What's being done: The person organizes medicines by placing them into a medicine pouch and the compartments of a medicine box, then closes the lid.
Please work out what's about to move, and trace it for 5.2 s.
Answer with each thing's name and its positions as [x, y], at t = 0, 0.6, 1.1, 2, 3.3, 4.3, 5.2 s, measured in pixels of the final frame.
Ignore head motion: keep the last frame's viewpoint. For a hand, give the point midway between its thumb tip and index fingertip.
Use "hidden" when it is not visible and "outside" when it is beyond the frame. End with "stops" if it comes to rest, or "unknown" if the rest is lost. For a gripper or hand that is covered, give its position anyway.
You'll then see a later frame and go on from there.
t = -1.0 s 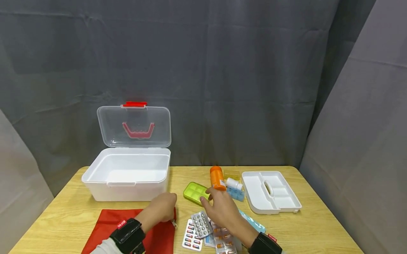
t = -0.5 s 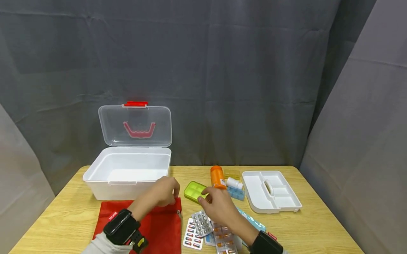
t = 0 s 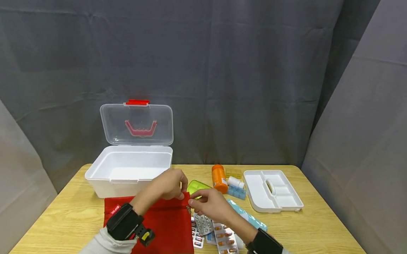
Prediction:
red zippered pouch: [159, 224] [168, 225] [170, 226] [172, 226] [180, 224] [195, 210] [198, 207]
left hand: [189, 194] [195, 189] [199, 203] [196, 202] [191, 204] [159, 199] [159, 194]
right hand: [195, 199] [198, 196] [198, 194] [201, 196] [212, 193] [236, 184] [238, 182]

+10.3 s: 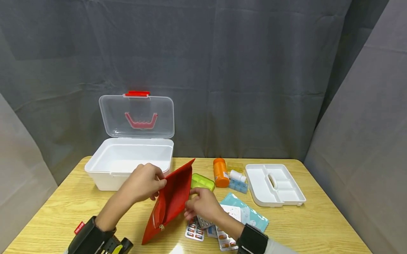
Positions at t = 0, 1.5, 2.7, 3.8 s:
orange capsule blister pack: [227, 238] [227, 238] [227, 238] [225, 230]
right hand: [192, 196] [193, 203] [213, 198] [228, 215]

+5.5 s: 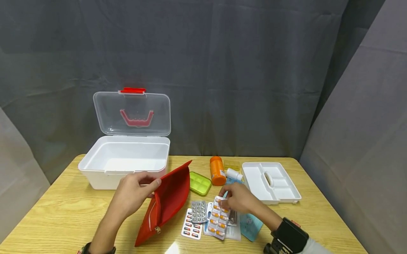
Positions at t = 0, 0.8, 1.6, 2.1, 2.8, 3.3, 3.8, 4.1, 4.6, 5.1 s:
orange capsule blister pack: [219, 217] [218, 216] [211, 187] [197, 178] [188, 190] [179, 194] [174, 195] stops
large silver blister pack: [230, 217] [230, 217] [230, 217] [230, 217] [230, 217] [230, 217] [230, 217] [230, 217] [230, 217] [222, 213]
right hand: [224, 199] [228, 198] [222, 175] [212, 169] [202, 179] [199, 183] [200, 184] [203, 185] [211, 194] [223, 203]

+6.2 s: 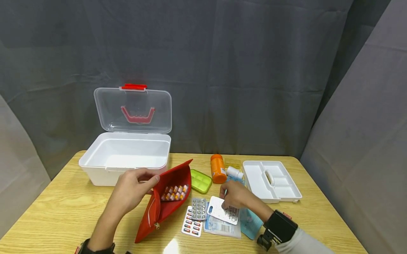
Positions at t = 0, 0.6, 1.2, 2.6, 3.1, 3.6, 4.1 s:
large silver blister pack: [223, 210] [223, 209] [220, 202] [187, 182] [178, 189] [175, 193] [173, 196]
right hand: [228, 202] [229, 199] [226, 190] [199, 174] [192, 182] [191, 187] [189, 190]

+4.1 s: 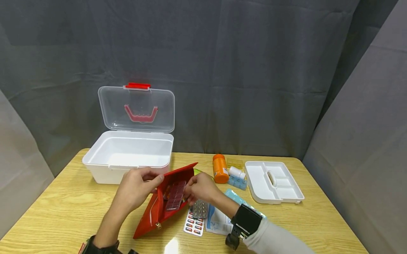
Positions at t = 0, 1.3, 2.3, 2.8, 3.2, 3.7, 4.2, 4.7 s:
large silver blister pack: [176, 195] [166, 195] stops
right hand: [191, 189] [192, 190] [197, 203] [196, 206] [195, 199] [195, 197] [195, 197] [195, 200]

